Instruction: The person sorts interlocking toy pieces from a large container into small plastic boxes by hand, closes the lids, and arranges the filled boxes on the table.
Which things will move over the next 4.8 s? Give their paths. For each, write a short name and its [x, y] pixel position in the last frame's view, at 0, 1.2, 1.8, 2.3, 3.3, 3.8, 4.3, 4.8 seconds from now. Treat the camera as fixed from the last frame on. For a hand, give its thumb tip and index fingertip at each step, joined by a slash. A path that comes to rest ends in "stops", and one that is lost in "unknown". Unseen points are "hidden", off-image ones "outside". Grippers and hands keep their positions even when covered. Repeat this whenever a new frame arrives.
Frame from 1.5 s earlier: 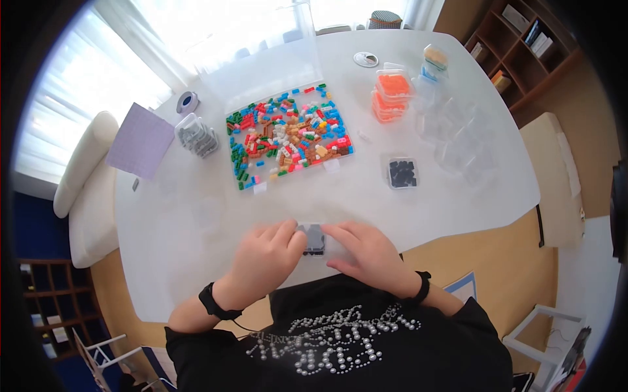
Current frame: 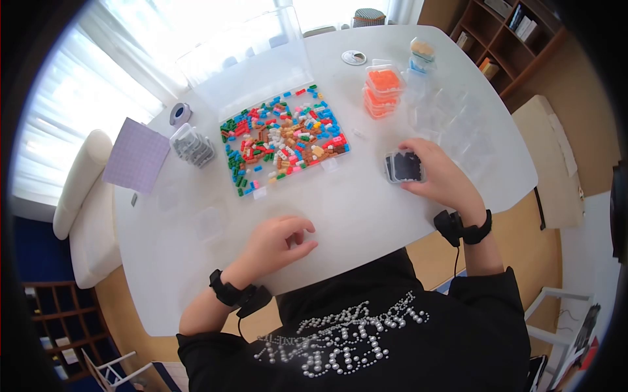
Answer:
small clear box of black pieces: [406, 166] [336, 220] [418, 139] [416, 105] [416, 95] stops
small clear box of black pieces: [395, 170] [326, 225] [410, 145] [410, 110] stops
left hand: [312, 246]/[309, 234] [312, 243]/[315, 226] [309, 243]/[312, 232] [309, 241]/[311, 232] [307, 242]/[310, 233] [326, 191]/[324, 176] [380, 110]/[363, 92] [390, 107]/[371, 95]
right hand: [408, 185]/[402, 148] [341, 239]/[324, 203] [418, 155]/[408, 124] [420, 120]/[408, 94] [424, 109]/[407, 72] [393, 100]/[367, 65] [392, 98]/[372, 69] [391, 103]/[367, 71]

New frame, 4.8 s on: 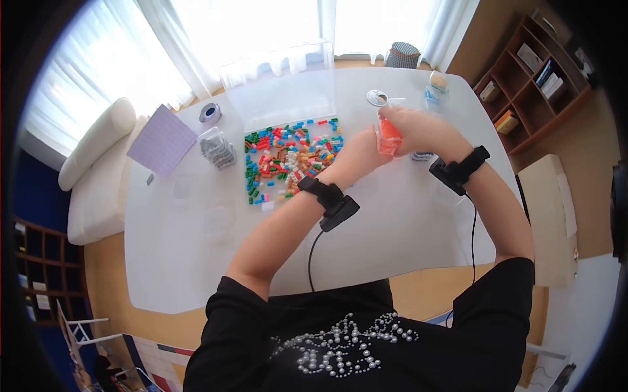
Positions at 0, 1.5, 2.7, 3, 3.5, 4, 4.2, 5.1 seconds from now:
small clear box of tan pieces: [439, 81] [440, 78] [398, 159] stops
small clear box of blue pieces: [432, 99] [432, 99] [432, 99] [431, 94] [399, 99] [396, 100] [423, 91] [422, 175]
left hand: [397, 154]/[383, 140] [289, 240]/[292, 219] [314, 257]/[324, 245] [314, 258]/[323, 247] [313, 260]/[324, 248] [315, 262]/[324, 250] [314, 264]/[324, 250] [316, 254]/[327, 243]
right hand: [398, 151]/[384, 118] [441, 89]/[448, 72] [435, 160]/[444, 129] [430, 90]/[450, 78] [397, 100]/[403, 89] [396, 108]/[394, 86] [422, 101]/[418, 72] [417, 186]/[420, 142]

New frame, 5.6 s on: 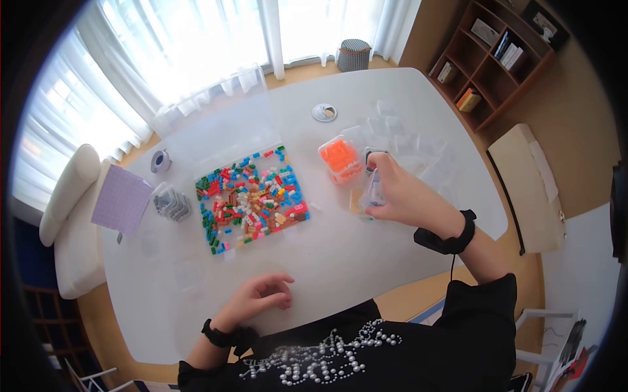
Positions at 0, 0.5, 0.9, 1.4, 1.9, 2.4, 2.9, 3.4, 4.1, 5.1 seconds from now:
stack of clear boxes of orange pieces: [341, 160] [341, 160] [341, 160] [341, 160] [341, 160] [341, 160] [341, 160] [345, 160] [343, 158] [319, 158]
small clear box of blue pieces: [373, 196] [373, 222] [333, 256] [334, 240] stops
small clear box of white pieces: [376, 190] [377, 218] [360, 231] [341, 244] stops
empty small clear box: [353, 137] [353, 137] [353, 137] [353, 137] [387, 130] [390, 134] [390, 134] [390, 134] [390, 134] hidden
left hand: [286, 297]/[294, 281] [338, 233]/[340, 203] [277, 258]/[285, 222] [275, 269]/[284, 256] [275, 268]/[284, 257] [275, 267]/[284, 258] [276, 252]/[286, 242] [350, 161]/[335, 129] [321, 134]/[317, 142] [298, 141]/[327, 145]
right hand: [371, 208]/[370, 165] [374, 236]/[367, 195] [332, 266]/[319, 233] [371, 131]/[367, 121] [391, 142]/[387, 124] [423, 225]/[423, 211] [384, 171]/[380, 154] [375, 174]/[370, 165] [369, 174]/[367, 163] [336, 152]/[326, 152]

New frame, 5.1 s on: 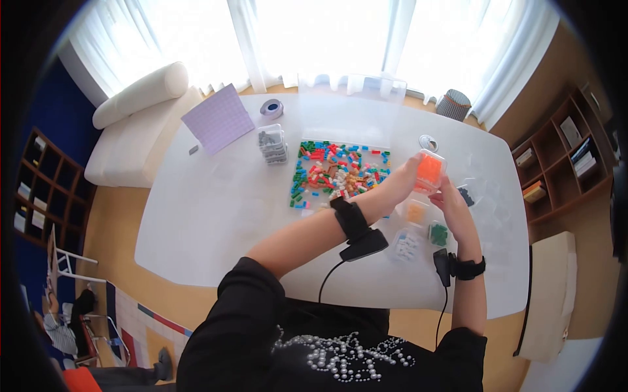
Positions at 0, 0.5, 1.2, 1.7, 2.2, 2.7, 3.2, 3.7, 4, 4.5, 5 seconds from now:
stack of clear boxes of orange pieces: [428, 172] [274, 171] [263, 171] [265, 172] [266, 169] [263, 171] [270, 170] stops
small clear box of white pieces: [408, 247] [408, 247] [408, 247] [408, 247] [408, 247] [408, 247] [408, 247] [408, 247] [408, 247] [408, 247] [396, 263]
left hand: [419, 152]/[433, 167] [252, 153]/[278, 157] [251, 176]/[264, 161] [253, 173]/[266, 160] [254, 178]/[264, 157] [256, 191]/[264, 163] [259, 188]/[265, 165] [259, 190]/[266, 162] [260, 189]/[261, 159] [221, 185]/[217, 182] [291, 283]/[290, 278]
right hand: [442, 174]/[428, 172] [280, 168]/[284, 168] [254, 178]/[264, 148] [260, 160]/[267, 151] [256, 168]/[263, 141] [258, 184]/[257, 149] [265, 178]/[267, 149] [263, 181]/[255, 152] [263, 190]/[252, 151] [416, 221]/[424, 216] [400, 260]/[413, 231]

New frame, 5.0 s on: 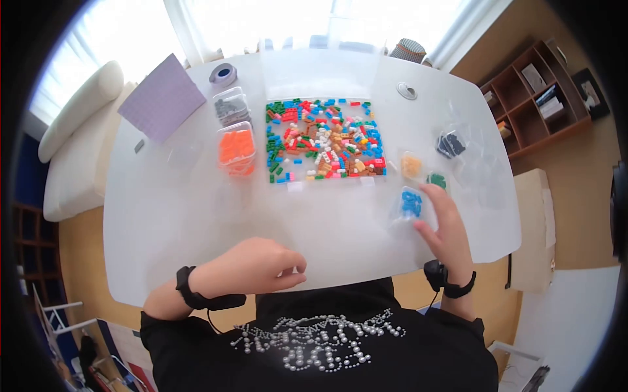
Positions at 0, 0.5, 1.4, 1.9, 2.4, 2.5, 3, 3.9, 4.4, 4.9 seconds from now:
small clear box of white pieces: [404, 226] [397, 243] [430, 239] [430, 204] [420, 204] [417, 202] stops
empty small clear lidded box: hidden hidden hidden hidden hidden hidden [473, 181] [294, 275] [292, 302] [296, 271]
left hand: [300, 278]/[296, 272] [302, 271]/[302, 269] [300, 270]/[302, 269] [300, 269]/[301, 267] [301, 268]/[302, 268] [301, 268]/[302, 268] [301, 267]/[302, 267] [301, 296]/[321, 257] [287, 311]/[319, 279] [299, 286]/[318, 250]
right hand: [414, 221]/[423, 186] [390, 259]/[399, 228] [419, 248]/[430, 227] [421, 217]/[433, 188] [417, 223]/[430, 191] [414, 223]/[425, 189] [469, 181]/[474, 165] [308, 297]/[307, 256] [314, 294]/[300, 261] [324, 260]/[313, 239]

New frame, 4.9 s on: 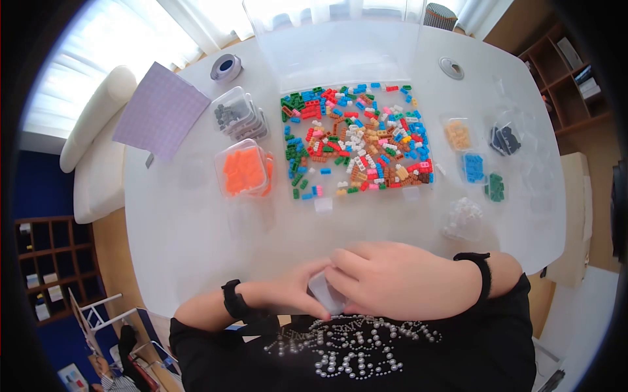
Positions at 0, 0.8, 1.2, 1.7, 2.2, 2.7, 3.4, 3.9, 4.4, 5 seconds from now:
small clear box of white pieces: [456, 223] [456, 223] [456, 223] [466, 209] [475, 196] [493, 201] stops
empty small clear lidded box: [329, 291] [343, 309] [341, 256] [342, 269] [371, 255] stops
left hand: [328, 323]/[351, 277] [330, 338]/[355, 309] [336, 285]/[344, 258] [332, 265]/[311, 265] [366, 262]/[333, 256] [329, 227]/[312, 218] [342, 188]/[335, 185] [327, 187]/[329, 182] [342, 178]/[344, 170] [332, 178]/[327, 172]
right hand: [356, 302]/[344, 280] [343, 310]/[340, 297] [360, 254]/[356, 244] [428, 240]/[427, 230] [470, 214]/[472, 210] [370, 160]/[376, 150] [384, 158]/[380, 152] [393, 178]/[395, 177] [392, 172]/[387, 168] [378, 167]/[379, 159]

